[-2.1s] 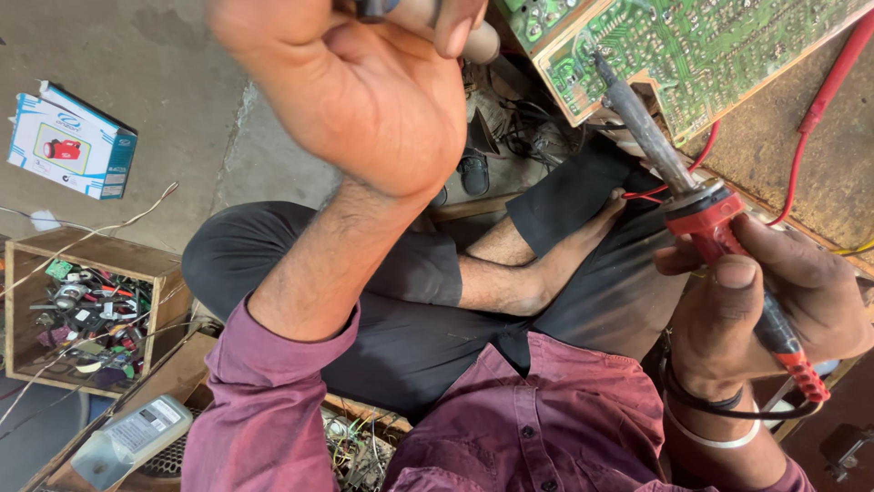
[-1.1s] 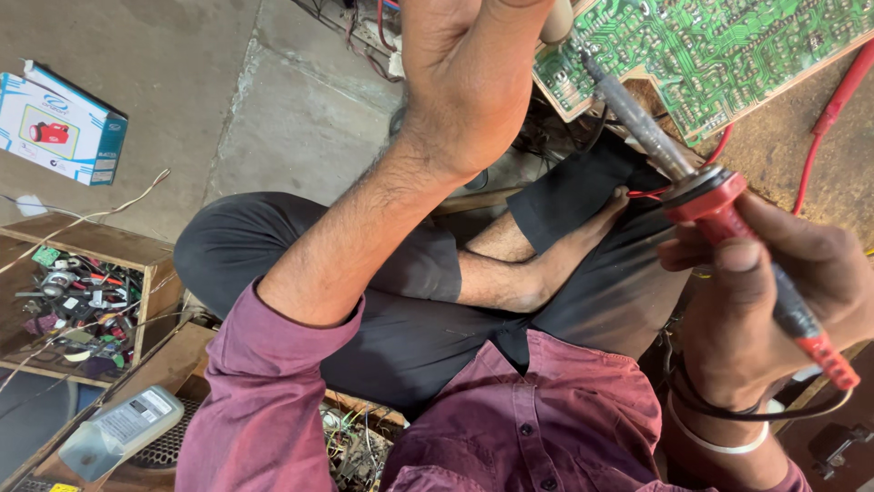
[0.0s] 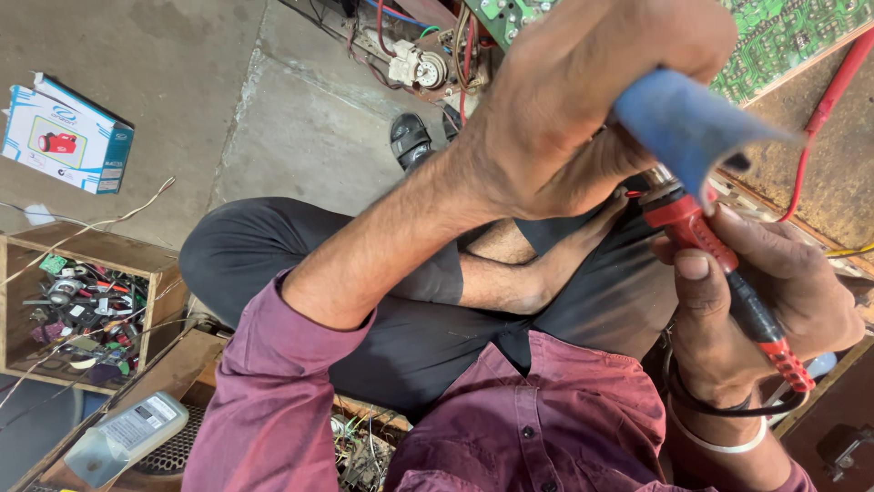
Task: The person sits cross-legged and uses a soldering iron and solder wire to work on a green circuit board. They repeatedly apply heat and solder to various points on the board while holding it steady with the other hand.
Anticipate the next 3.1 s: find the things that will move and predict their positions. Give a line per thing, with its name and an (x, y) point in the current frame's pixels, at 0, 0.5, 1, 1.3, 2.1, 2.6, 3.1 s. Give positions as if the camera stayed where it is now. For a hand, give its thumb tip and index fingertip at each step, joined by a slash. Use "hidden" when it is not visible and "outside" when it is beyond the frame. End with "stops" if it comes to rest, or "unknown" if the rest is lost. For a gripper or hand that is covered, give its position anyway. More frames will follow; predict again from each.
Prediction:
red and black soldering iron: (680, 219) (727, 215) (725, 218) (723, 215) (690, 214) (686, 211) (681, 214)
blue and grey desoldering pump: (669, 120) (552, 42) outside outside outside outside (567, 6)
right hand: (697, 261)/(719, 231) (733, 256)/(754, 235) (736, 247)/(752, 235) (729, 250)/(748, 236) (703, 254)/(719, 230) (700, 244)/(718, 224) (696, 240)/(719, 219)

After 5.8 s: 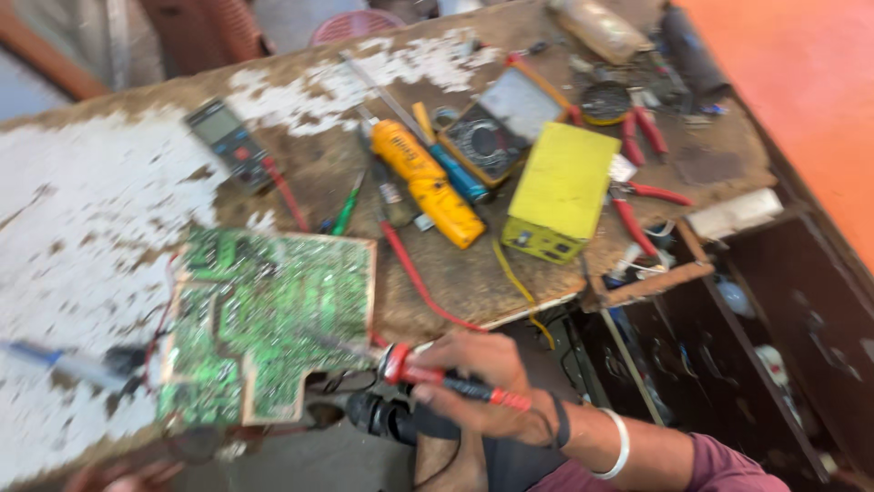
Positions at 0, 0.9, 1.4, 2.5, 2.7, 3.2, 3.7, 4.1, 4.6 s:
red and black soldering iron: (407, 369) (399, 347) (408, 346) (410, 360) (410, 359) (406, 360) (407, 362) (411, 362) (415, 357)
green circuit board: (269, 321) (260, 318) (256, 335) (271, 342) stops
right hand: (421, 396)/(418, 367) (408, 366)/(420, 334) (415, 365)/(427, 330) (421, 377)/(423, 353) (423, 377)/(423, 353) (421, 375)/(420, 351) (421, 378)/(422, 355) (421, 377)/(422, 350) (427, 370)/(427, 347)

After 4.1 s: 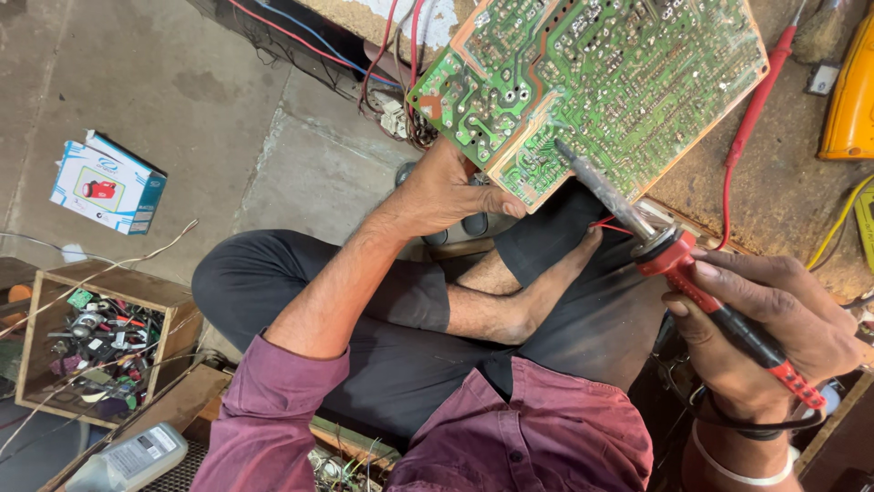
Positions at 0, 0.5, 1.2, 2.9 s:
red and black soldering iron: (671, 260) (679, 260) (677, 260) outside
green circuit board: (595, 82) (603, 82) (601, 82) outside
right hand: (666, 284)/(701, 266) (673, 283)/(711, 270) (671, 286)/(707, 272) outside

